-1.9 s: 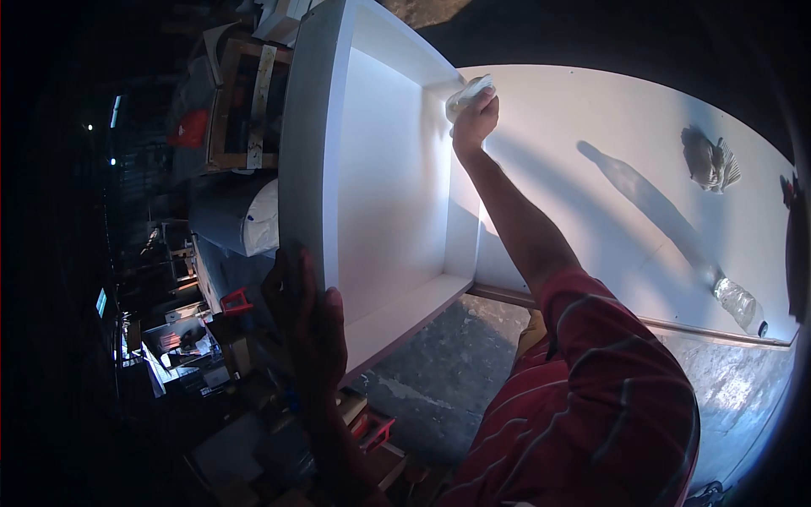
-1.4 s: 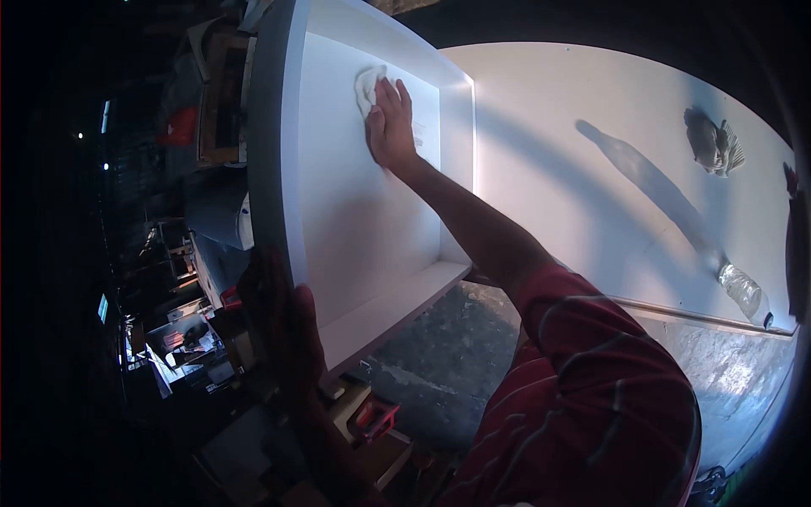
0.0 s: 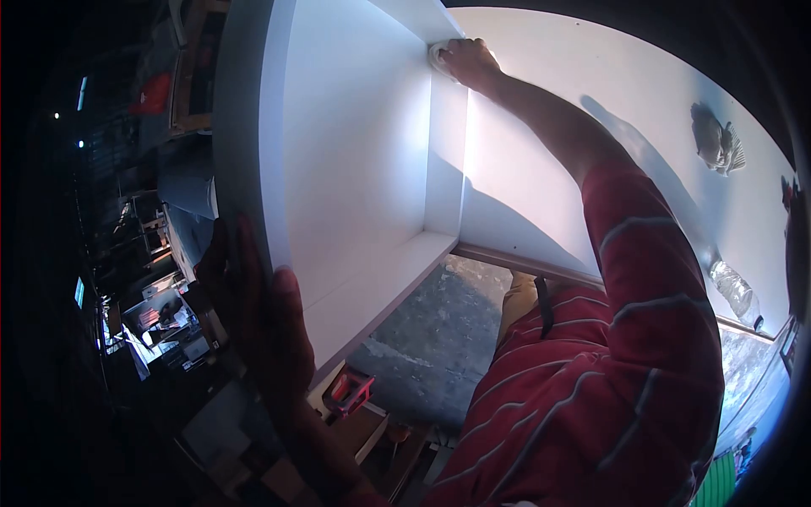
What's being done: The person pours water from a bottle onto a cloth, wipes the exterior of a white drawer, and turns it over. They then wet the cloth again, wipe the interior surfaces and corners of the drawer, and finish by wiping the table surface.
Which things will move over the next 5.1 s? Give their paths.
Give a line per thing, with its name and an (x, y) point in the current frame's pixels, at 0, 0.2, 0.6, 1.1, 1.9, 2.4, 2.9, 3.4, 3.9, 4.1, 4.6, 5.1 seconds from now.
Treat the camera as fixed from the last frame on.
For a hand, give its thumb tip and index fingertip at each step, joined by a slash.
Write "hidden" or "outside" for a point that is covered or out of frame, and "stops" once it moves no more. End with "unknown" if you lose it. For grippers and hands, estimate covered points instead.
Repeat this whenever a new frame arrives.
white wiping cloth: (440, 56) (455, 60) (467, 180) (495, 135) (306, 36) outside (305, 37) outside (477, 16) (461, 59) (428, 177) (432, 118)
right hand: (457, 69)/(445, 51) (469, 73)/(465, 57) (456, 180)/(471, 164) (458, 131)/(454, 116) (294, 35)/(287, 10) outside (306, 55)/(287, 14) outside outside (481, 30)/(466, 13) (442, 189)/(433, 172) (432, 108)/(429, 84)

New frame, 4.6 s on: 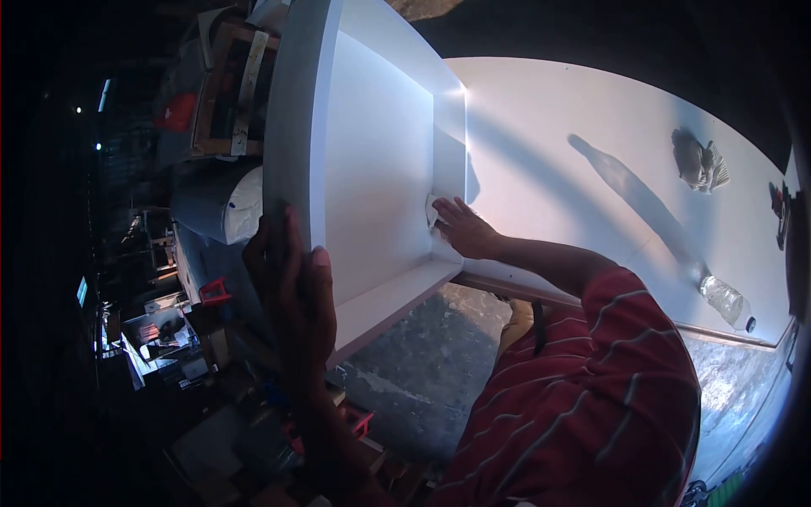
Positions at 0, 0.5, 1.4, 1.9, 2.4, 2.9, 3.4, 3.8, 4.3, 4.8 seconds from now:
white wiping cloth: (433, 212) (439, 159) (472, 242) (605, 283) (690, 381) (744, 371) (724, 276) (671, 244) (656, 227) (664, 217)
clear water bottle with blue cap: (726, 300) (726, 300) (726, 300) (726, 300) (726, 300) (730, 299) (703, 272) (642, 258) (634, 258) (637, 248)
left hand: (316, 251)/(290, 207) (318, 250)/(291, 205) (315, 245)/(284, 203) (375, 388)/(363, 339) (636, 315)/(640, 300) (728, 319)/(740, 279) (691, 290)/(709, 246) (622, 283)/(634, 234) (615, 280)/(621, 231) (624, 268)/(622, 225)
right hand: (446, 222)/(438, 207) (438, 149)/(436, 128) (459, 252)/(446, 250) (642, 273)/(628, 251) (708, 379)/(706, 372) (752, 375)/(753, 364) (741, 272)/(733, 257) (694, 237)/(680, 223) (680, 220)/(657, 204) (685, 211)/(664, 198)

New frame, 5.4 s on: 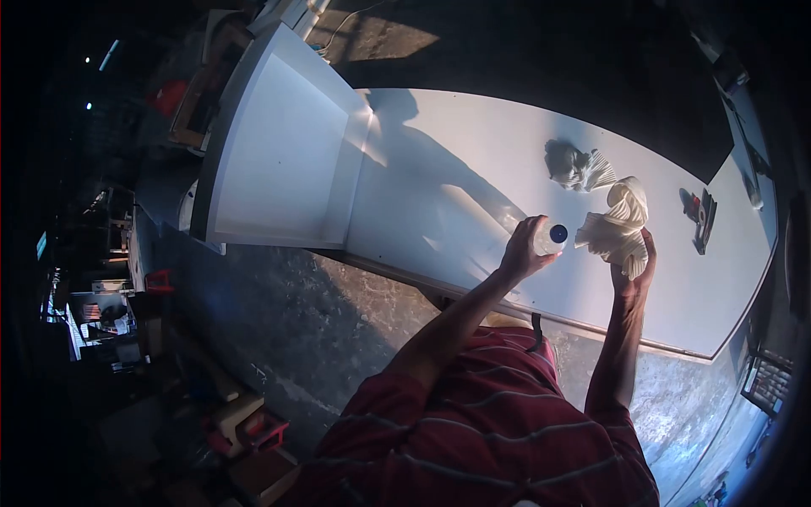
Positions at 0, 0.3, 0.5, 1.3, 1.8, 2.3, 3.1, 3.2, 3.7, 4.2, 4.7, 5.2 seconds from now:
white wiping cloth: (617, 228) (623, 240) (543, 223) (254, 132) (250, 176) (257, 130) (263, 115) (252, 174) (253, 147) (314, 115) (279, 80) (342, 149)
left hand: (557, 250)/(545, 214) (555, 258)/(542, 210) (495, 254)/(491, 221) (240, 124)/(254, 87) (226, 129)/(241, 88) (233, 122)/(238, 86) (239, 126)/(249, 83) stops
right hand: (641, 226)/(629, 213) (630, 250)/(634, 228) (567, 220)/(556, 201) (256, 122)/(262, 103) (238, 205)/(222, 194) (241, 144)/(233, 129) (241, 145)/(239, 129) (233, 198)/(222, 191) (232, 176)/(226, 161) (308, 119)/(317, 104) (265, 81)/(268, 67) (344, 156)/(347, 143)

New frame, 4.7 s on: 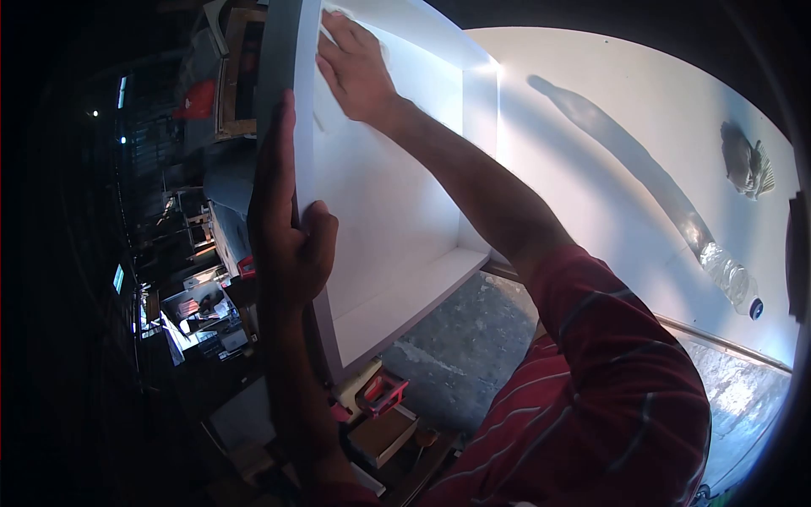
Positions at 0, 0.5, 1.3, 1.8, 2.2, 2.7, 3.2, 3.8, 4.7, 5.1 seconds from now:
white wiping cloth: (345, 51) (464, 121) (467, 129) (471, 102) (485, 101) (427, 44) outside (446, 25) (437, 113) (452, 96)
left hand: (313, 198)/(295, 101) (310, 200)/(295, 100) (311, 198)/(294, 99) (309, 199)/(297, 99) (308, 198)/(298, 100) (309, 198)/(291, 99) (310, 204)/(277, 96) (311, 197)/(271, 96) (316, 195)/(280, 95) (316, 198)/(291, 92)
right hand: (319, 61)/(313, 37) (470, 132)/(468, 112) (469, 145)/(471, 123) (470, 115)/(476, 92) (494, 91)/(487, 79) (457, 34)/(443, 24) outside (445, 38)/(446, 11) (439, 143)/(431, 120) (440, 109)/(433, 104)

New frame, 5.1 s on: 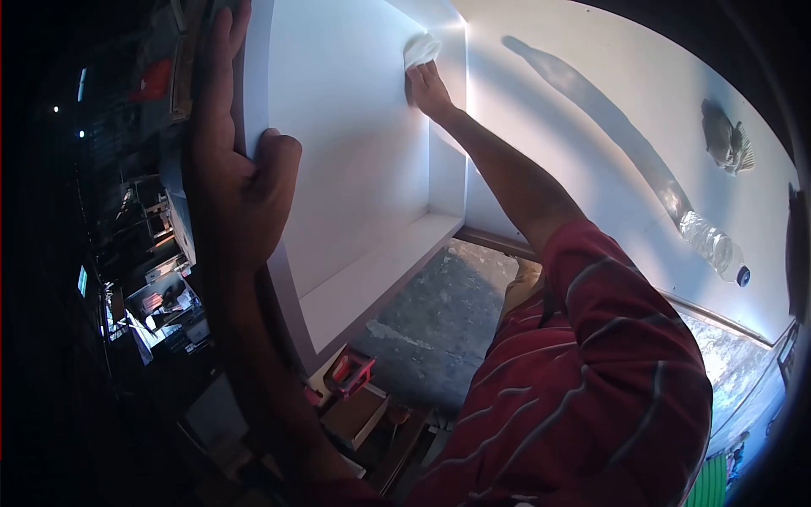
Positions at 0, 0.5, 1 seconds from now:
white wiping cloth: (421, 52) (414, 212) (390, 243)
left hand: (265, 136)/outside (270, 130)/outside (338, 96)/outside
right hand: (407, 64)/(400, 61) (427, 214)/(429, 218) (408, 260)/(393, 256)

